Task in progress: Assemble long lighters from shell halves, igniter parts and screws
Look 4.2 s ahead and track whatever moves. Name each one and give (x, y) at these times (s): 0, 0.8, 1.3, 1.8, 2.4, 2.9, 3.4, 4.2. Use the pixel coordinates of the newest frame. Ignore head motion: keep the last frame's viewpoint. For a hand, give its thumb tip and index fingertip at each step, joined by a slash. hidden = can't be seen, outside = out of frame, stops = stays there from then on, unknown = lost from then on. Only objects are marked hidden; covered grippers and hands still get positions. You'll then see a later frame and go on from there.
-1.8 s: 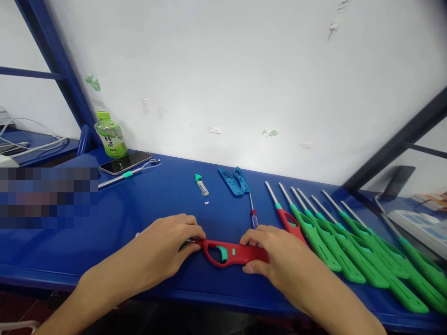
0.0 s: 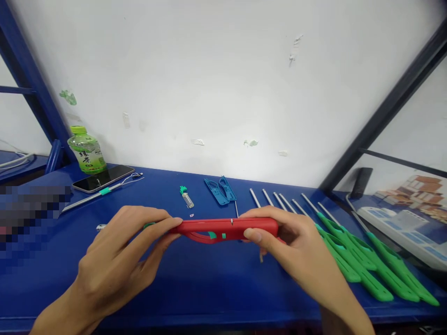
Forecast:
red long lighter body with metal tube: (196, 230) (188, 236) (198, 236) (192, 238) (189, 238) (188, 241) (193, 242) (194, 259)
red lighter shell half: (225, 232) (217, 235) (217, 238) (212, 242) (209, 244) (208, 248) (212, 247) (216, 254)
left hand: (170, 227)/(181, 222) (176, 234)/(186, 228) (177, 241)/(196, 227) (167, 239)/(192, 239) (158, 241)/(188, 242) (157, 247)/(189, 251) (166, 241)/(193, 242) (184, 256)/(201, 252)
right hand: (239, 226)/(236, 223) (238, 235)/(232, 228) (225, 242)/(218, 233) (219, 244)/(214, 231) (216, 249)/(209, 233) (217, 252)/(211, 239) (215, 251)/(208, 242) (216, 267)/(211, 251)

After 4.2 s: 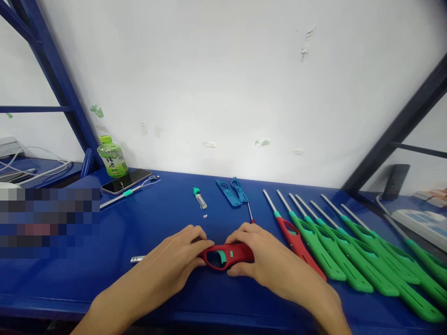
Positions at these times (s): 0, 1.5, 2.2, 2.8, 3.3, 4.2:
red lighter shell half: (230, 254) (232, 255) (238, 220) (232, 238) stops
left hand: (200, 254)/(216, 251) (204, 252)/(209, 257) (211, 251)/(220, 251) (212, 250)/(221, 253) (211, 251)/(220, 253) (211, 248)/(216, 257)
right hand: (231, 267)/(226, 251) (235, 262)/(227, 256) (239, 229)/(240, 238) (233, 244)/(241, 255) (231, 244)/(237, 255) (227, 248)/(233, 252)

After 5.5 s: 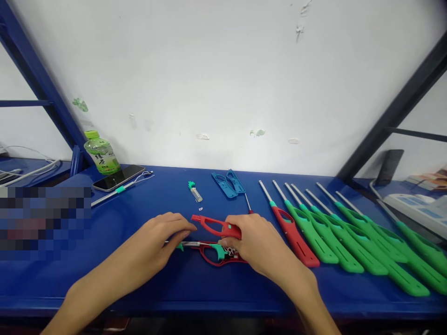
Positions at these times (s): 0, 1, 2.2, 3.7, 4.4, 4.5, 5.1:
red long lighter body with metal tube: (212, 251) (210, 252) (212, 252) (210, 253) (211, 250) (211, 242) (213, 233)
red lighter shell half: (228, 229) (227, 237) (249, 233) (230, 250) (231, 251) (230, 243) (236, 235)
left hand: (189, 229)/(200, 233) (192, 243)/(194, 253) (194, 234)/(203, 226) (194, 244)/(206, 246) (193, 240)/(200, 245) (192, 237)/(199, 238) (191, 232)/(200, 211)
right hand: (225, 240)/(233, 243) (215, 261)/(229, 250) (237, 244)/(242, 239) (240, 259)/(229, 250) (239, 261)/(241, 248) (238, 253)/(244, 246) (240, 236)/(244, 248)

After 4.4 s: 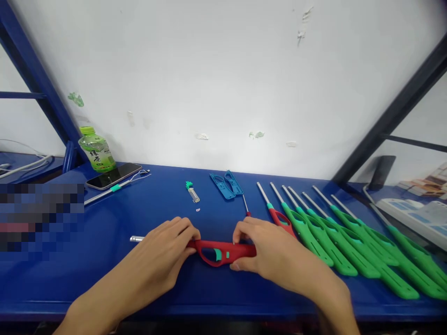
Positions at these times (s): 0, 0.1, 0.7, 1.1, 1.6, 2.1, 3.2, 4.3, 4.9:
red long lighter body with metal tube: (208, 252) (208, 244) (210, 234) (212, 238) (209, 241) (205, 243) (194, 243) (199, 239) (198, 236)
red lighter shell half: (228, 253) (227, 244) (234, 237) (238, 241) (238, 245) (229, 247) (214, 243) (215, 242) (215, 236)
left hand: (190, 241)/(197, 246) (189, 238)/(196, 240) (188, 233)/(198, 212) (186, 233)/(199, 228) (177, 235)/(196, 227) (171, 233)/(190, 234) (198, 241)/(189, 258) (191, 242)/(200, 248) (182, 235)/(203, 229)
right hand: (236, 263)/(239, 250) (235, 255)/(242, 249) (238, 238)/(242, 250) (242, 240)/(248, 257) (236, 240)/(249, 266) (223, 242)/(235, 265) (229, 239)/(222, 227) (216, 252)/(208, 236) (229, 230)/(223, 229)

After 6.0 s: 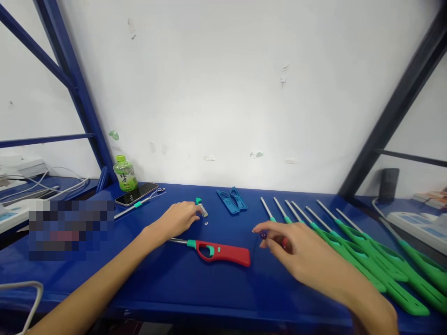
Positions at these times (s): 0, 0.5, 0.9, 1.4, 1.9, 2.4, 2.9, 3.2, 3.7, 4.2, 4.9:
red long lighter body with metal tube: (204, 249) (204, 249) (205, 250) (202, 249) (199, 253) (199, 260) stops
small screwdriver with red and clear handle: (265, 236) (270, 210) (242, 245) (234, 244) (232, 242) (237, 234) (246, 220) (243, 217) stops
tiny screw: hidden hidden hidden hidden hidden hidden hidden (216, 236) (212, 233) (210, 227) (208, 225)
left hand: (202, 221)/(202, 214) (205, 221)/(204, 213) (185, 213)/(184, 219) (196, 223)/(203, 228) (199, 229)/(206, 235) (207, 234)/(212, 236) (218, 231)/(216, 234) (216, 232)/(215, 235) (213, 228)/(209, 231) stops
right hand: (267, 239)/(252, 234) (260, 213)/(260, 226) (232, 254)/(234, 247) (229, 264)/(229, 246) (223, 269)/(226, 248) (233, 236)/(236, 244) (259, 202)/(258, 204) (257, 200)/(256, 203) (259, 201)/(261, 202) (259, 206)/(265, 208) (262, 213)/(264, 210)

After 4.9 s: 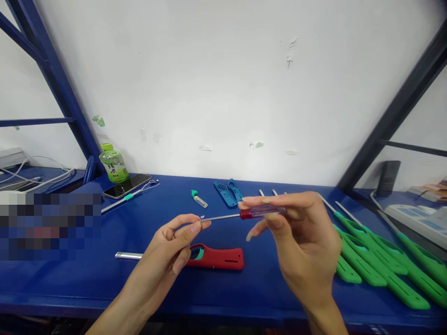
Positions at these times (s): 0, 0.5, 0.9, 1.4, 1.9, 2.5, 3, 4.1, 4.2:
red long lighter body with metal tube: (193, 257) (193, 257) (193, 257) (193, 257) (193, 257) (187, 256) (185, 258) (178, 258) (179, 259)
small screwdriver with red and clear handle: (244, 214) (250, 214) (248, 214) (247, 215) (252, 222) (247, 232) (247, 231) (241, 232) (244, 232)
tiny screw: (202, 221) (205, 224) (205, 224) (206, 226) (225, 244) (242, 252) hidden hidden hidden
left hand: (205, 223)/(200, 225) (211, 221)/(206, 226) (211, 221)/(206, 229) (213, 223)/(208, 236) (220, 243)/(221, 253) (235, 250)/(240, 258) (234, 263)/(242, 255) (228, 261)/(238, 250) (227, 261)/(238, 250)
right hand: (264, 208)/(267, 205) (274, 204)/(275, 202) (273, 205)/(272, 201) (269, 206)/(271, 204) (263, 206)/(262, 194) (242, 220)/(235, 223) (244, 216)/(235, 212) (242, 222)/(228, 219) (238, 220)/(236, 222)

